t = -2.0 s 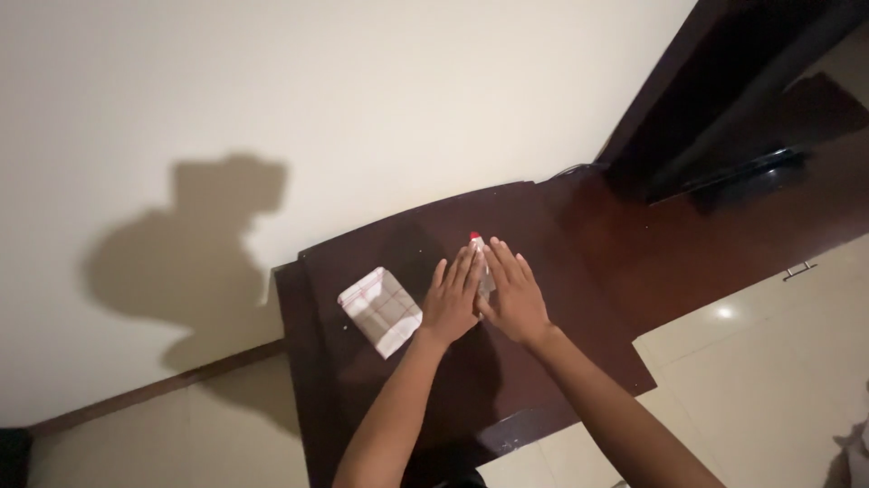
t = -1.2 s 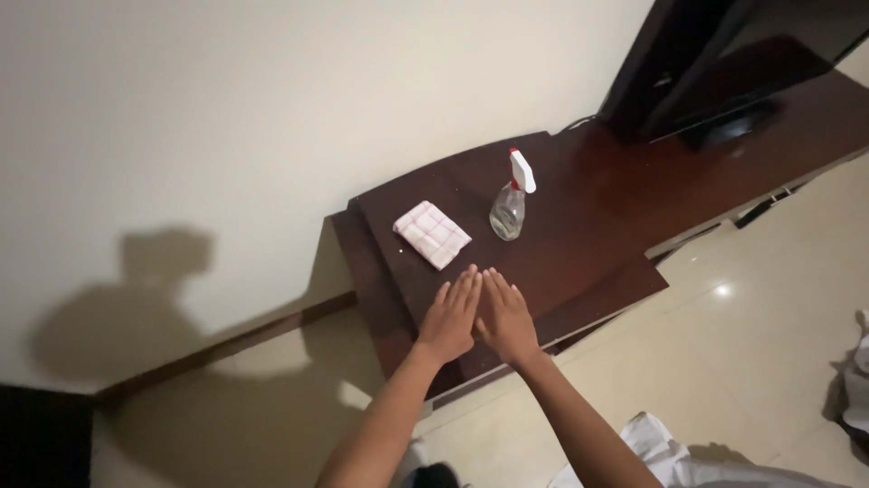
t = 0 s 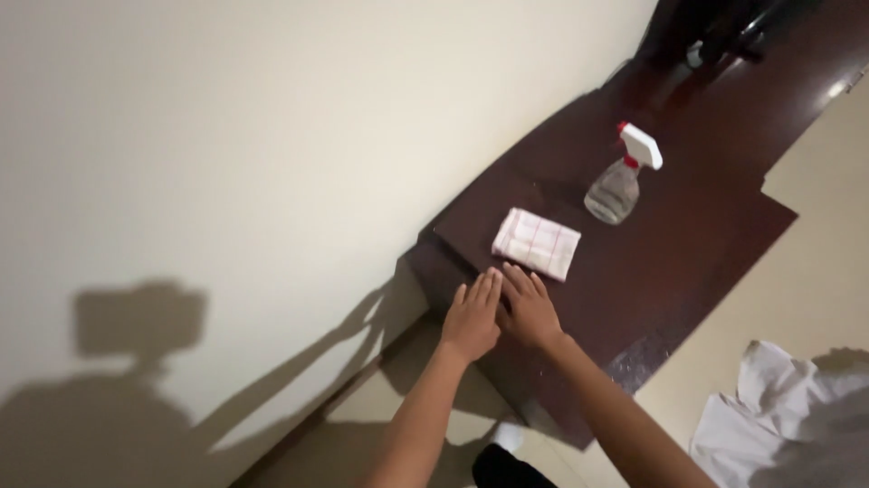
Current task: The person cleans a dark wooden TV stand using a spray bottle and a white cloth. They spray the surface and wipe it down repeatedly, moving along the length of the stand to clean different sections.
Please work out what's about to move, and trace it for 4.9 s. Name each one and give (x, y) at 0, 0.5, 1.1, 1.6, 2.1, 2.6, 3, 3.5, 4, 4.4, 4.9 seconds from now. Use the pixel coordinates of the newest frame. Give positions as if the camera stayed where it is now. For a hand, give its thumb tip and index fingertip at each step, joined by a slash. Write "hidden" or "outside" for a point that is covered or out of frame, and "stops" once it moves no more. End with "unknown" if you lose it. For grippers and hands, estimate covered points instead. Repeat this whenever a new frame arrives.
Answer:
folded white cloth with pink checks: (536, 244) (493, 267) (496, 271) (505, 249) (486, 254) (440, 311) (431, 327) (440, 339) (486, 407) (519, 454) (469, 366)
left hand: (492, 319)/(497, 274) (462, 308)/(477, 276) (461, 299)/(477, 275) (468, 276)/(485, 250) (449, 279)/(464, 253) (408, 335)/(424, 309) (402, 342)/(421, 319) (409, 344)/(433, 323) (454, 405)/(480, 390) (489, 451)/(515, 434) (434, 362)/(458, 350)
right hand: (496, 306)/(499, 270) (482, 309)/(495, 277) (485, 310)/(496, 272) (497, 277)/(505, 247) (473, 281)/(484, 257) (430, 341)/(436, 320) (421, 356)/(431, 329) (428, 364)/(437, 330) (478, 433)/(484, 399) (515, 487)/(515, 445) (462, 392)/(464, 354)

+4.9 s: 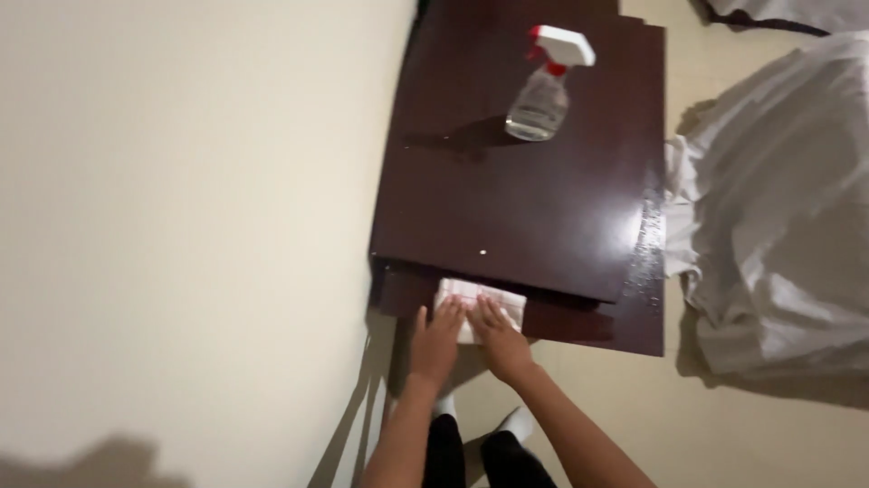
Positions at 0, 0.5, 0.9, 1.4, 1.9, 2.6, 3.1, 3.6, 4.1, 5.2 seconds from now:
folded white cloth with pink checks: (479, 309) (438, 298) (528, 370) (577, 370) (619, 337) (623, 320) (630, 364) (617, 348) (637, 284) (642, 224)
left hand: (448, 327)/(461, 303) (416, 318)/(422, 297) (504, 383)/(512, 364) (557, 388)/(558, 362) (602, 365)/(602, 335) (601, 346)/(604, 318) (599, 381)/(602, 356) (599, 384)/(601, 330) (598, 323)/(603, 286) (593, 299)/(596, 266)
right hand: (488, 334)/(468, 302) (451, 324)/(430, 297) (537, 408)/(517, 370) (602, 408)/(577, 377) (640, 367)/(614, 340) (625, 355)/(615, 318) (615, 402)/(618, 362) (615, 379)/(606, 344) (631, 306)/(621, 274) (635, 243)/(614, 213)

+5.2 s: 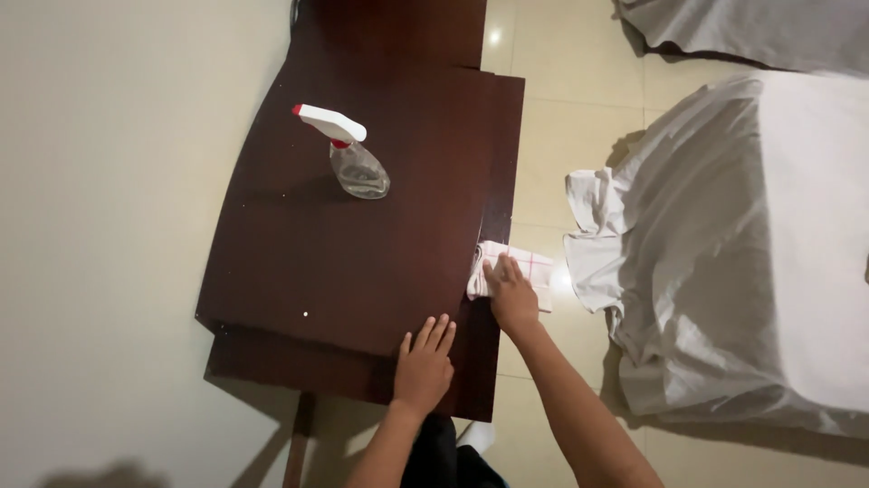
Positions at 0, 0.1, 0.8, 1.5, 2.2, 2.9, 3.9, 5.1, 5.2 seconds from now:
folded white cloth with pink checks: (512, 275) (507, 286) (524, 277) (533, 222) (530, 262) (513, 211) (493, 216) (535, 221) (534, 228)
left hand: (446, 359)/(451, 324) (450, 353)/(450, 324) (475, 290)/(472, 256) (487, 273)/(481, 239) (487, 279)/(482, 246) (473, 264)/(466, 231) (461, 259)/(450, 234) (473, 267)/(461, 241) (474, 264)/(464, 239)
right hand: (505, 295)/(485, 264) (501, 300)/(485, 272) (506, 296)/(494, 268) (523, 245)/(507, 212) (510, 287)/(505, 250) (523, 240)/(521, 206) (497, 241)/(470, 210) (541, 238)/(504, 219) (534, 249)/(506, 226)

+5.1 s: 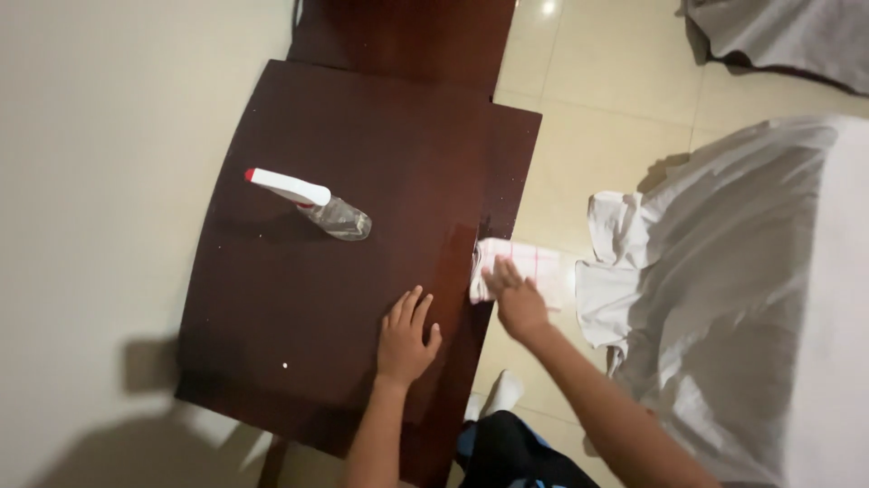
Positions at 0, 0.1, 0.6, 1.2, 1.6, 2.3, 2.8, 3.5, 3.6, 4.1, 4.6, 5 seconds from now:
folded white cloth with pink checks: (516, 274) (514, 281) (494, 236) (501, 175) (504, 163) (505, 187) (508, 179) (506, 166) (506, 151) (509, 193) (475, 179) (470, 150)
left hand: (435, 326)/(427, 295) (436, 324)/(429, 294) (451, 215)/(440, 185) (452, 198)/(442, 167) (456, 203)/(446, 171) (455, 201)/(445, 170) (458, 198)/(447, 168) (457, 198)/(447, 167) (456, 199)/(446, 168) (457, 195)/(436, 160) (428, 191)/(416, 171) (430, 186)/(416, 168)
right hand: (518, 295)/(483, 267) (509, 305)/(484, 274) (489, 258)/(465, 232) (494, 198)/(471, 177) (498, 183)/(472, 166) (504, 210)/(473, 187) (503, 202)/(483, 182) (504, 186)/(477, 172) (503, 172)/(476, 153) (516, 212)/(491, 193) (478, 198)/(448, 179) (466, 184)/(442, 150)

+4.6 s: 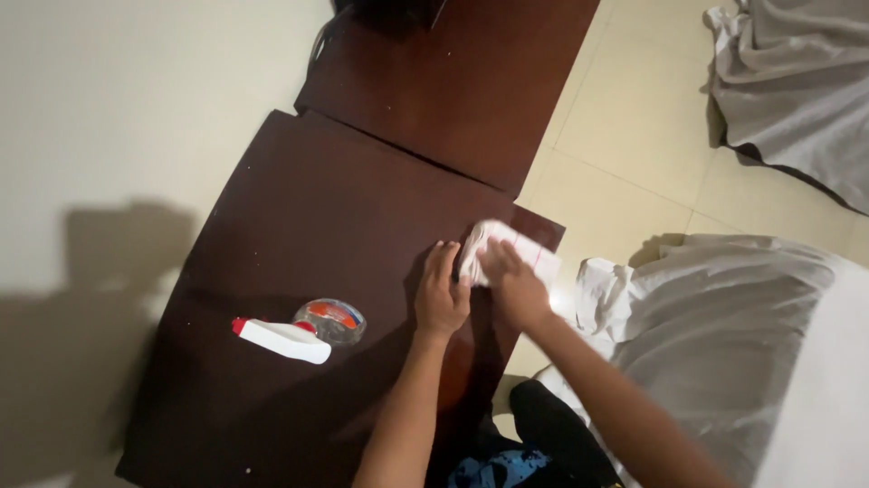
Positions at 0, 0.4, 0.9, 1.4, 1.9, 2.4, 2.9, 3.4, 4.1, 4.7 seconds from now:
folded white cloth with pink checks: (509, 258) (513, 228) (504, 319) (516, 204) (502, 319) (521, 230) (542, 284) (551, 252) (557, 228) (500, 201)
left hand: (462, 271)/(452, 241) (467, 269)/(453, 237) (455, 277)/(461, 254) (448, 276)/(457, 254) stops
right hand: (507, 277)/(480, 249) (500, 262)/(482, 219) (495, 347)/(471, 311) (516, 233)/(489, 190) (507, 346)/(470, 312) (527, 257)/(495, 221) (542, 316)/(522, 279) (556, 278)/(523, 239) (558, 253)/(547, 217) (500, 220)/(468, 187)

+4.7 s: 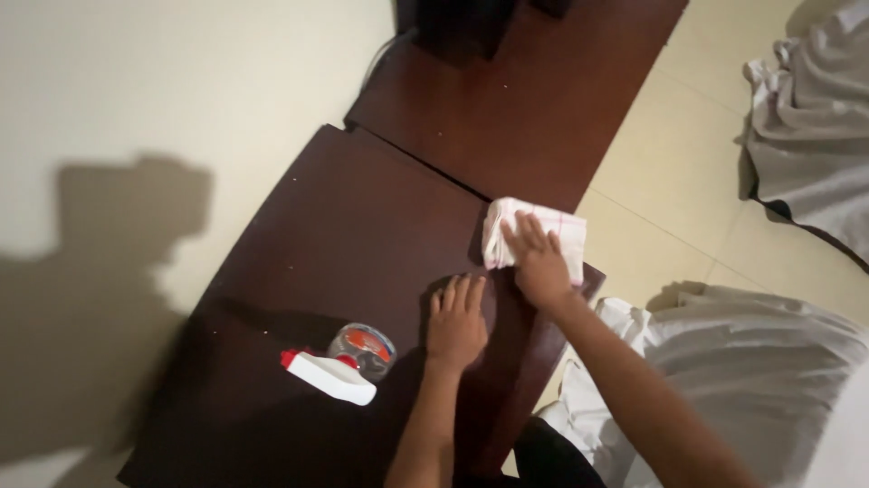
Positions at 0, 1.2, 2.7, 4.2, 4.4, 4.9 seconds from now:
folded white cloth with pink checks: (534, 239) (551, 279) (545, 177) (542, 195) (557, 151) (571, 219)
left hand: (477, 312)/(476, 277) (493, 280)/(481, 251) (504, 221)/(480, 193) (482, 215)/(479, 196) (481, 212)/(478, 194) (480, 207)/(478, 191)
right hand: (531, 258)/(502, 222) (555, 303)/(521, 277) (552, 197)/(516, 170) (562, 207)/(517, 191) (555, 176)/(536, 144) (586, 231)/(552, 214)

